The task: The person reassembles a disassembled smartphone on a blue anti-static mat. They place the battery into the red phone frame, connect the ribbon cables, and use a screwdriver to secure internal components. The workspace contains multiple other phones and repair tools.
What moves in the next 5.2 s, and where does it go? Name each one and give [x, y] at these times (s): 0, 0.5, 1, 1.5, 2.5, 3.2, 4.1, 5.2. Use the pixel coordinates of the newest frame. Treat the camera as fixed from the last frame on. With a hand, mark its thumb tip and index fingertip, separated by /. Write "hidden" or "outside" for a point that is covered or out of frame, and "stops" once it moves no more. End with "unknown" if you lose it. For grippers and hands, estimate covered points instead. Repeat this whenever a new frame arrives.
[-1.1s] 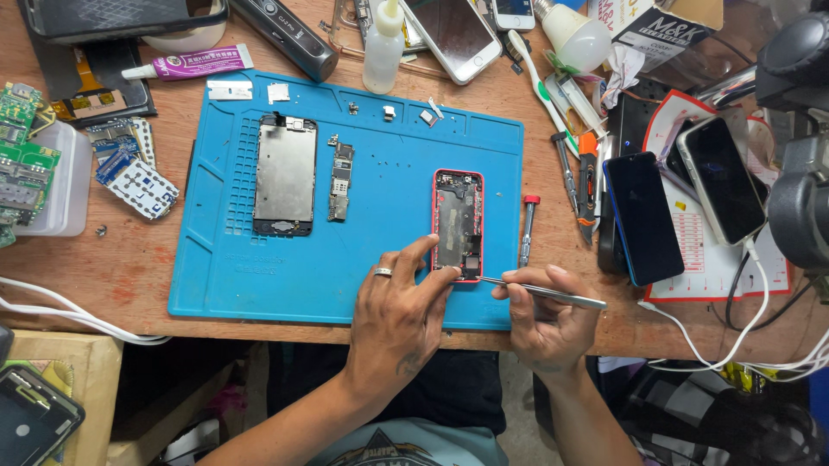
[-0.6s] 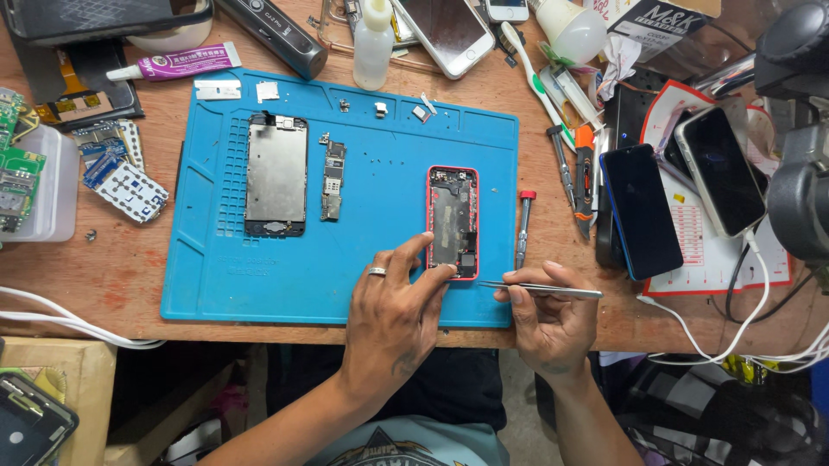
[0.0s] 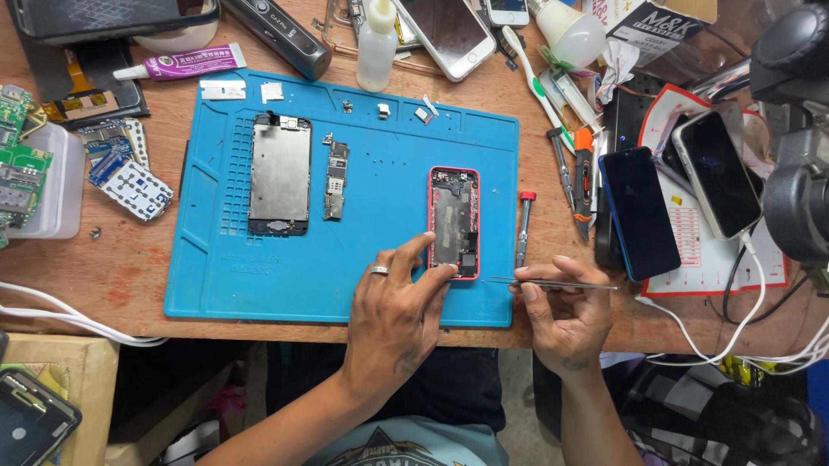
metal tweezers: [554, 282] [567, 226] stops
silver screwdriver with red cap: [522, 234] [522, 234] [522, 234] [522, 252] [573, 260] [550, 244] [524, 258] [526, 256]
right hand: [529, 287]/[559, 259] [556, 231]/[578, 203] [520, 243]/[540, 211] [521, 264]/[533, 208] [552, 262]/[564, 247] [535, 255]/[615, 198] [505, 265]/[553, 226] [505, 266]/[555, 225]

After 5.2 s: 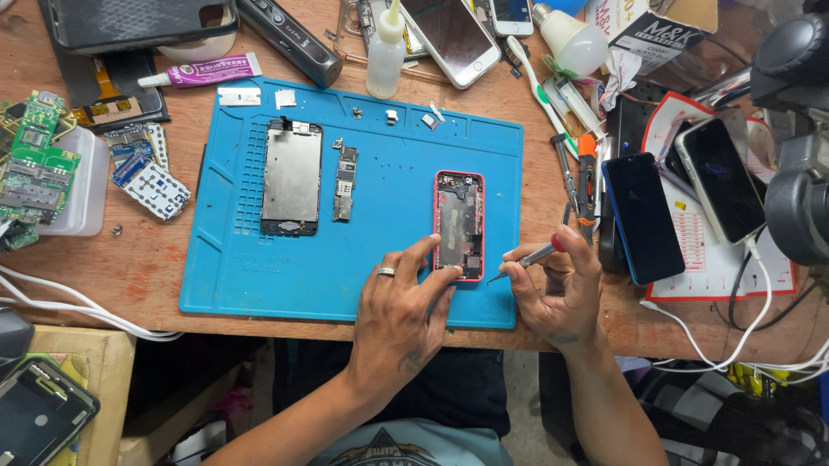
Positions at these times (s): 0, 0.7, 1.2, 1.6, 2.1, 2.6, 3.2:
right hand: [509, 269]/[558, 229] [514, 267]/[564, 227] [511, 266]/[560, 226] [509, 271]/[557, 232] [507, 282]/[552, 250] [513, 277]/[570, 247] [500, 274]/[563, 245]

